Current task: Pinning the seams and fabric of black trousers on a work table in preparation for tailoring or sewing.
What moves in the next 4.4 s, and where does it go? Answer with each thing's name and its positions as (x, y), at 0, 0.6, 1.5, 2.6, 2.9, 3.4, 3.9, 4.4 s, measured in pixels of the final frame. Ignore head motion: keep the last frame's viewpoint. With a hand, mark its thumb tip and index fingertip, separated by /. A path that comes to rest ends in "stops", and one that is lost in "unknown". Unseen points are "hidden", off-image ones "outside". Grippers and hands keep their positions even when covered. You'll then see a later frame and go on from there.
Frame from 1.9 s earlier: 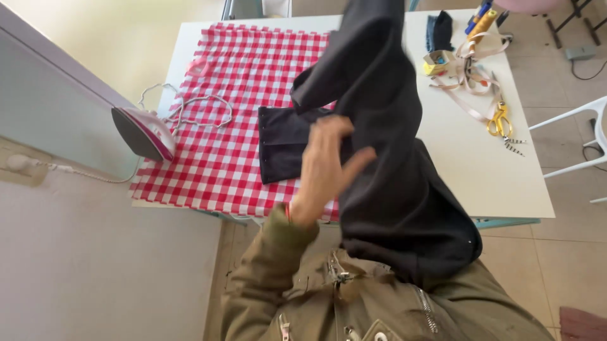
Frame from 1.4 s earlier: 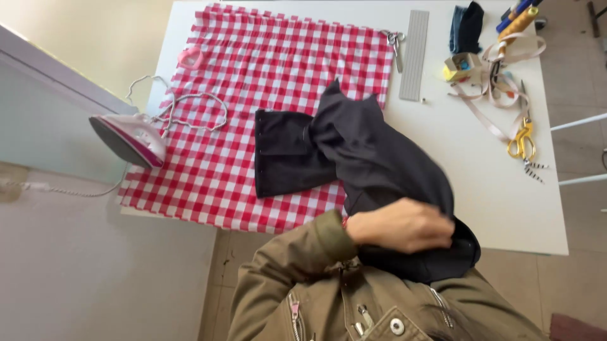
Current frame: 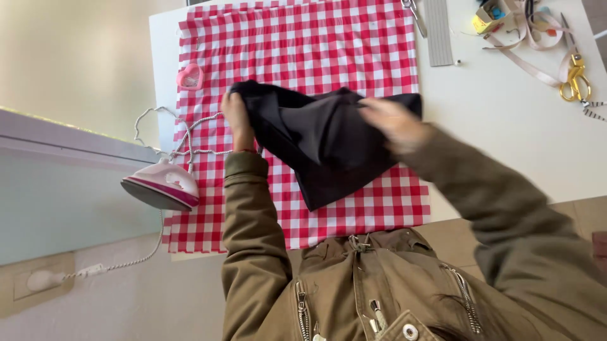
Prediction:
black trousers: (322, 137) (371, 158) (419, 114) (408, 126) (422, 152) (434, 157) (433, 141) (416, 144)
left hand: (235, 92)/(239, 88) (299, 164)/(298, 144) (469, 182)/(488, 167) (418, 187)/(436, 170) (446, 266)/(512, 250) (429, 139)/(429, 130) (436, 122)/(430, 119) (431, 227)/(446, 207)
right hand: (364, 111)/(352, 106) (493, 120)/(510, 109) (349, 103)/(347, 88) (382, 182)/(381, 168) (391, 188)/(389, 173) (406, 182)/(407, 165) (410, 184)/(408, 165) (358, 150)/(354, 132)

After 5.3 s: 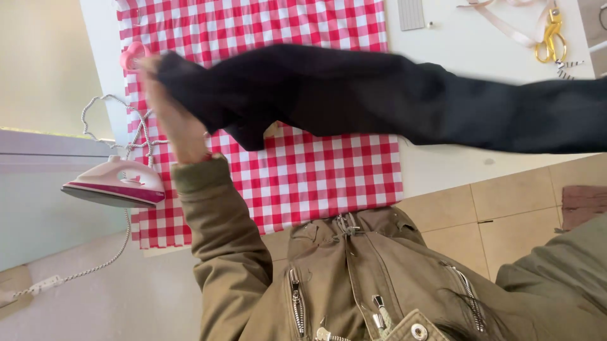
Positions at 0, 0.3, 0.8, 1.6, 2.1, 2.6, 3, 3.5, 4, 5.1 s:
black trousers: (356, 98) (373, 125) (361, 136) (345, 138) (351, 139) (364, 134) (386, 128) (389, 203) outside outside
small white tailor's chalk: (488, 162) hidden hidden hidden (498, 156) (512, 115) (524, 83) stops
left hand: (160, 81)/(172, 66) (337, 190)/(341, 189) (222, 186)/(218, 178) (243, 169)/(245, 156) (259, 177)/(249, 152) (265, 171)/(261, 149) (315, 160)/(298, 177) (272, 328)/(285, 314) outside outside

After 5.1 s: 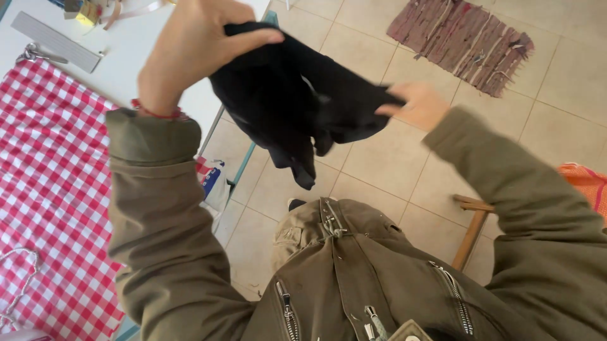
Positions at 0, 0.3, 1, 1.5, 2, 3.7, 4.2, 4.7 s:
black trousers: (294, 95) (314, 83) (358, 67) (371, 65) (368, 75) (197, 159) (92, 235) (76, 191)
left hand: (272, 42)/(243, 41) (240, 66)/(200, 45) (247, 12)/(251, 19) (242, 6)/(251, 17) (232, 14)/(243, 20) unknown
right hand: (381, 114)/(384, 97) (464, 27)/(465, 17) (505, 30)/(513, 8) (536, 3)/outside (554, 0)/outside (335, 114)/(322, 110) (243, 116)/(236, 112) (243, 128)/(243, 121)

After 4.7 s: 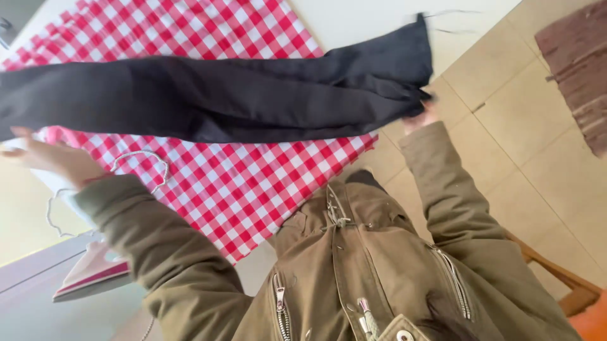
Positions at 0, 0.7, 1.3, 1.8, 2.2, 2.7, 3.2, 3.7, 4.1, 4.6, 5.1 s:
black trousers: (218, 98) (249, 83) (216, 80) (218, 97) (220, 102) (186, 87) (211, 129) (218, 112) (211, 104) (209, 105) (226, 89)
right hand: (428, 108)/(427, 99) (404, 89)/(412, 67) (382, 62)/(387, 50) (347, 81)/(344, 72) (356, 81)/(356, 70) (507, 10)/(510, 0) outside (269, 5)/outside outside outside outside

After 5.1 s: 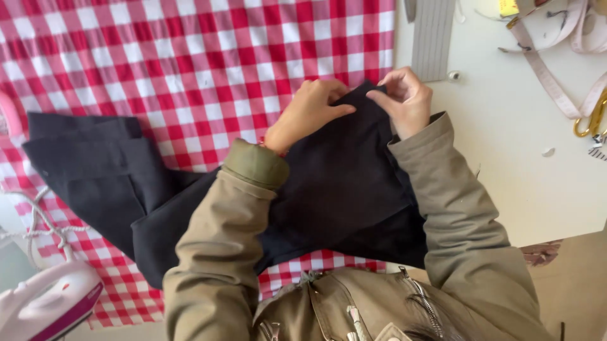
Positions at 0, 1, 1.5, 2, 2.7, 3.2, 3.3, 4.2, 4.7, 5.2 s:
black trousers: (270, 194) (308, 180) (313, 180) (316, 180) (305, 192) (304, 195) (302, 194) (301, 207) (237, 220) (236, 231)
left hand: (350, 112)/(342, 96) (375, 103)/(376, 92) (374, 104)/(377, 96) (384, 108)/(382, 86) (382, 107)/(378, 92) (380, 106)/(376, 92) (379, 106)/(375, 90) (381, 119)/(381, 102) (306, 232)/(307, 231) (323, 230)/(312, 221)
right hand: (370, 93)/(382, 85) (383, 104)/(390, 96) (373, 126)/(372, 104) (375, 118)/(377, 103) (382, 119)/(393, 114) (382, 115)/(390, 112) (394, 106)/(399, 105) (411, 312)/(396, 309) (379, 224)/(379, 214) (335, 226)/(341, 222)

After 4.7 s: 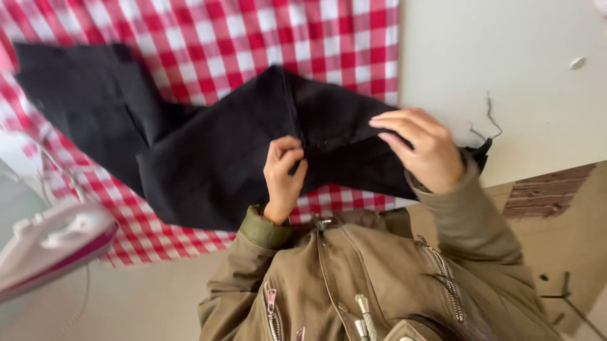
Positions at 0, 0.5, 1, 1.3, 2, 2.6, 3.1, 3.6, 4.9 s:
black trousers: (232, 147) (233, 162) (237, 156) (232, 149) (230, 152) (240, 151) (232, 152) (232, 148) (254, 131)
left hand: (305, 158)/(306, 157) (322, 160)/(311, 151) (324, 155)/(323, 154) (319, 153)/(321, 145) (327, 156)/(326, 141) (351, 136)/(348, 129) (347, 137)/(342, 132) (332, 168)/(329, 138) (384, 56)/(391, 48)
right hand: (378, 134)/(377, 119) (334, 152)/(340, 146) (330, 154)/(335, 148) (350, 137)/(354, 132) unknown

